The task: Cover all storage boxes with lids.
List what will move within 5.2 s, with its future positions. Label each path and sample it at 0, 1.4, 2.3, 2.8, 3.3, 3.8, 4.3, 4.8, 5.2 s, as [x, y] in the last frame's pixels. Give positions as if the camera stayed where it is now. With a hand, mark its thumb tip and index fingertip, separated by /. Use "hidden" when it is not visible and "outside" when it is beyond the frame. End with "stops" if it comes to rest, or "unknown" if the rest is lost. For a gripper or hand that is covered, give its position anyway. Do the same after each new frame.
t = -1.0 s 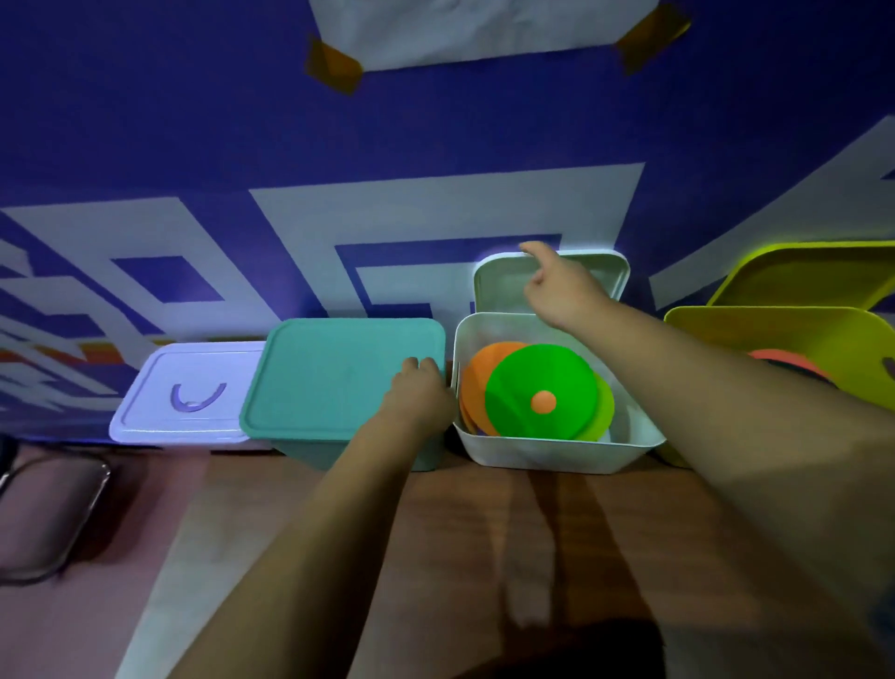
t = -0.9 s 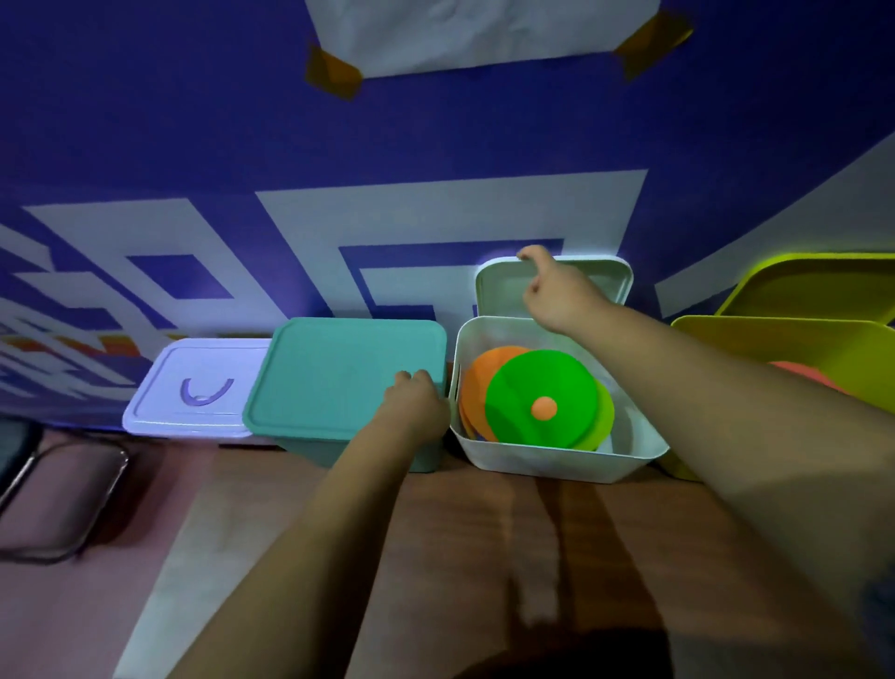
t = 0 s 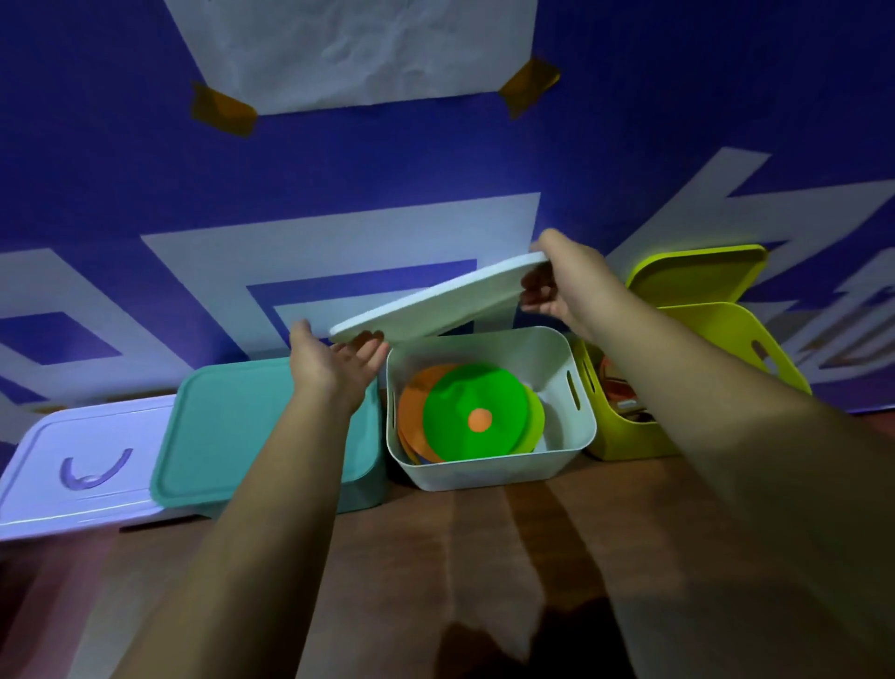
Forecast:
white box lid: [441, 300] [492, 392] stops
yellow box lid: [695, 277] [695, 277] [695, 277] [695, 277] [695, 277] [702, 278] [738, 267] stops
left hand: [316, 320]/[356, 335] [435, 450]/[402, 459] [461, 447]/[423, 368] [462, 448]/[431, 374] [467, 441]/[458, 395] [616, 405]/[594, 390] [645, 378]/[625, 374] [611, 272]/[594, 304] [624, 281]/[622, 294]
right hand: [534, 252]/[527, 264] [563, 416]/[586, 382] [534, 389]/[556, 354] [521, 388]/[547, 346] [576, 379]/[564, 370] [684, 285]/[671, 252] [722, 220]/[721, 228] [854, 196]/[848, 206] [873, 217]/[875, 218]

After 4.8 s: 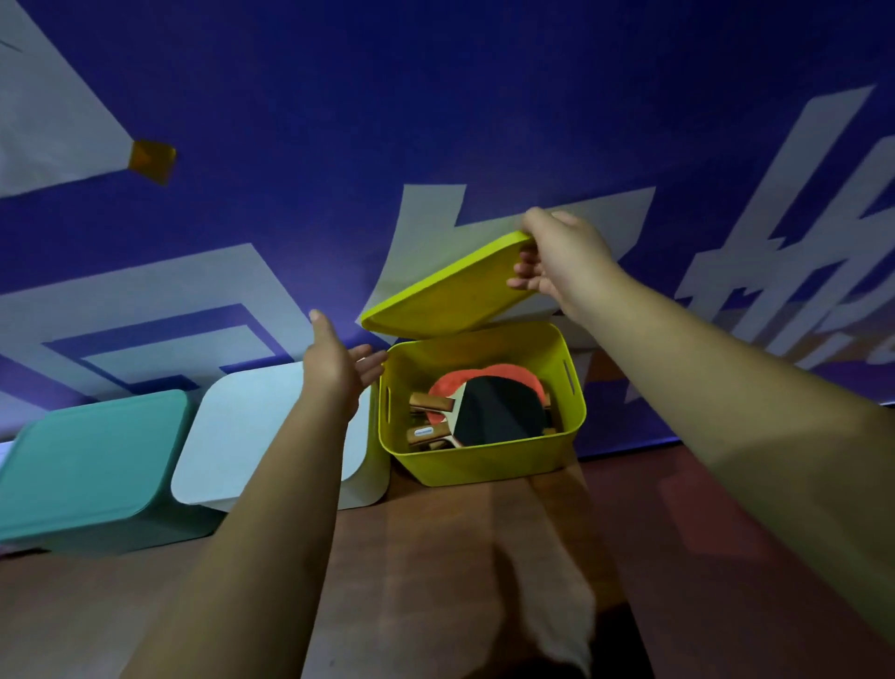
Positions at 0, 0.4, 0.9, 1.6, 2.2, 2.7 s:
yellow box lid: [450, 294] [443, 295] [470, 373] [475, 385] stops
left hand: [320, 313]/[349, 339] [339, 320]/[350, 332] [387, 417]/[376, 422] [404, 437]/[379, 442] [417, 437]/[407, 385] [405, 407]/[400, 378]
right hand: [520, 224]/[521, 234] [525, 246]/[526, 247] [553, 367]/[562, 342] [553, 395]/[578, 374] [506, 395]/[534, 354] [494, 375]/[524, 373]

